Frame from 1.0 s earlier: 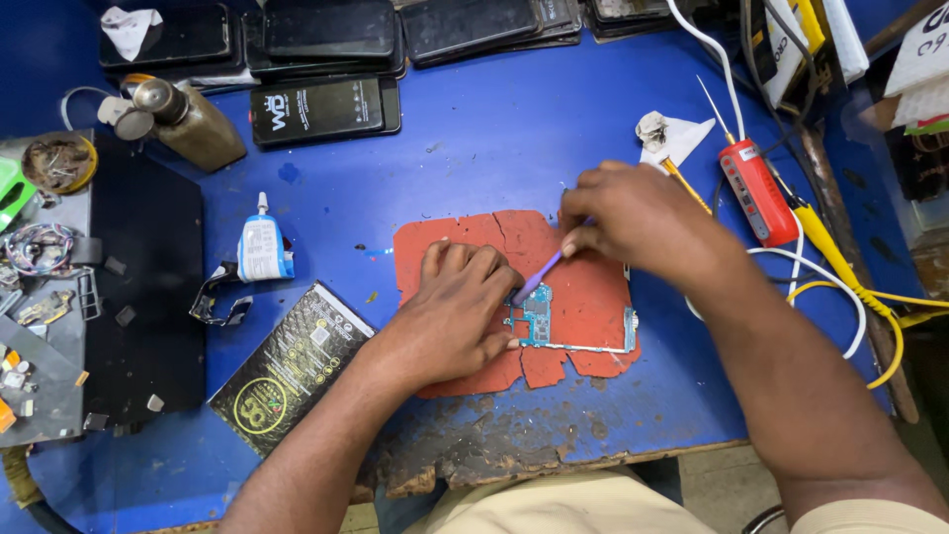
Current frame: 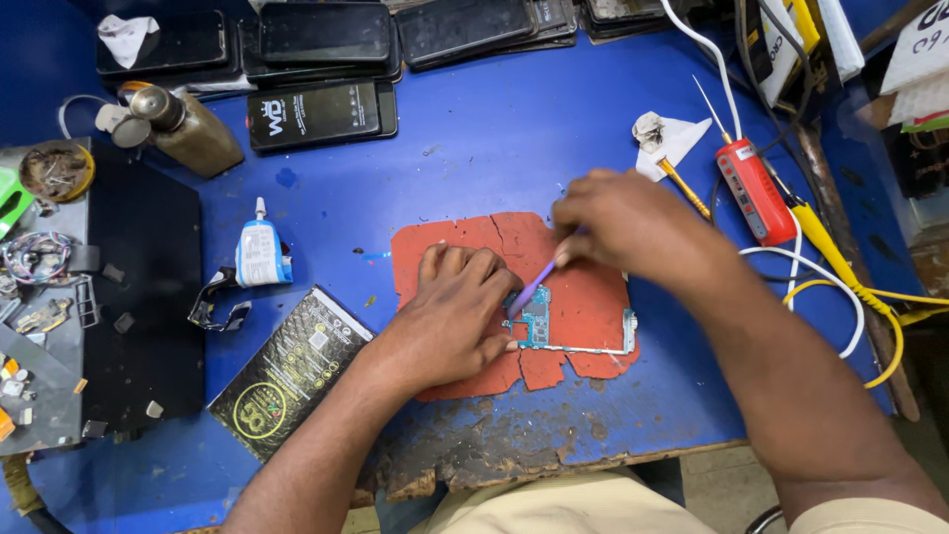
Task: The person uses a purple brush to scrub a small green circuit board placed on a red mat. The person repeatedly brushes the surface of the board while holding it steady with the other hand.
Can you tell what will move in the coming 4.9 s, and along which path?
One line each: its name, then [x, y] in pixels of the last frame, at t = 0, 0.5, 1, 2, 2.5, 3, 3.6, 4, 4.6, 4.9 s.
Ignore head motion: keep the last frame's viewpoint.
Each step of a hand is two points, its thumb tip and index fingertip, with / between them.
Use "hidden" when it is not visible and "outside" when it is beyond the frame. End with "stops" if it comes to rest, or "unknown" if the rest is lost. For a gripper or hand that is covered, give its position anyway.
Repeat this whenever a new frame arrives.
purple brush: [540, 277] [547, 269] [531, 290] [548, 274] [526, 298] [547, 276] [534, 300] [540, 296] [542, 320] [556, 300]
right hand: [555, 266]/[563, 235] [558, 259]/[565, 231] [558, 270]/[569, 243] [560, 263]/[563, 234] [556, 273]/[573, 249] [563, 265]/[565, 239] [563, 271]/[567, 244] [567, 271]/[574, 246] [568, 289]/[566, 269] [566, 273]/[562, 252]

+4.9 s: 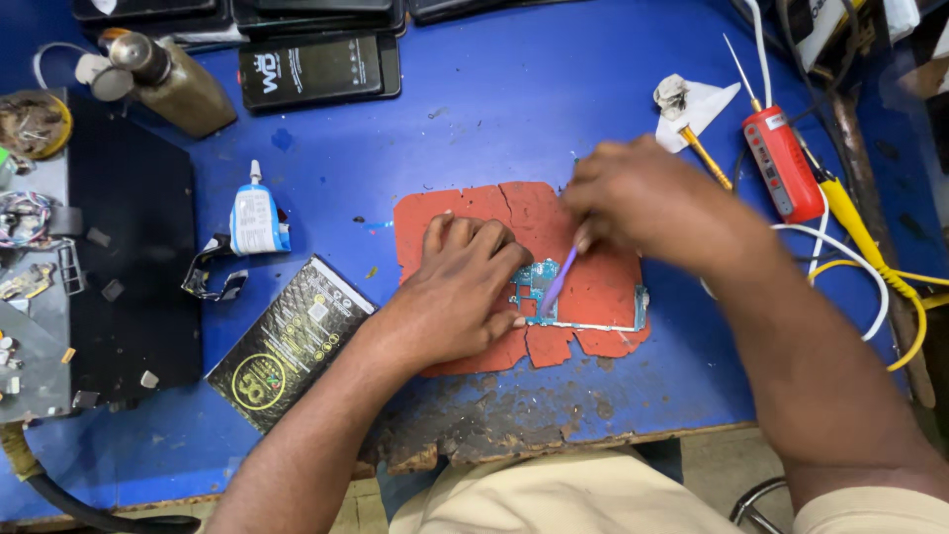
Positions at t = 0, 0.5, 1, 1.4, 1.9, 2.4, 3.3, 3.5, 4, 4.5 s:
purple brush: [564, 273] [554, 286] [549, 258] [539, 263] [547, 259] [551, 260] [551, 263] [546, 265] [547, 266] [564, 257]
right hand: [575, 244]/[571, 222] [578, 257]/[584, 231] [570, 249]/[590, 227] [565, 259]/[592, 236] [571, 262]/[585, 231] [576, 259]/[603, 233] [579, 264]/[608, 237] [571, 263]/[599, 236] [580, 264]/[607, 237] [586, 259]/[615, 232]

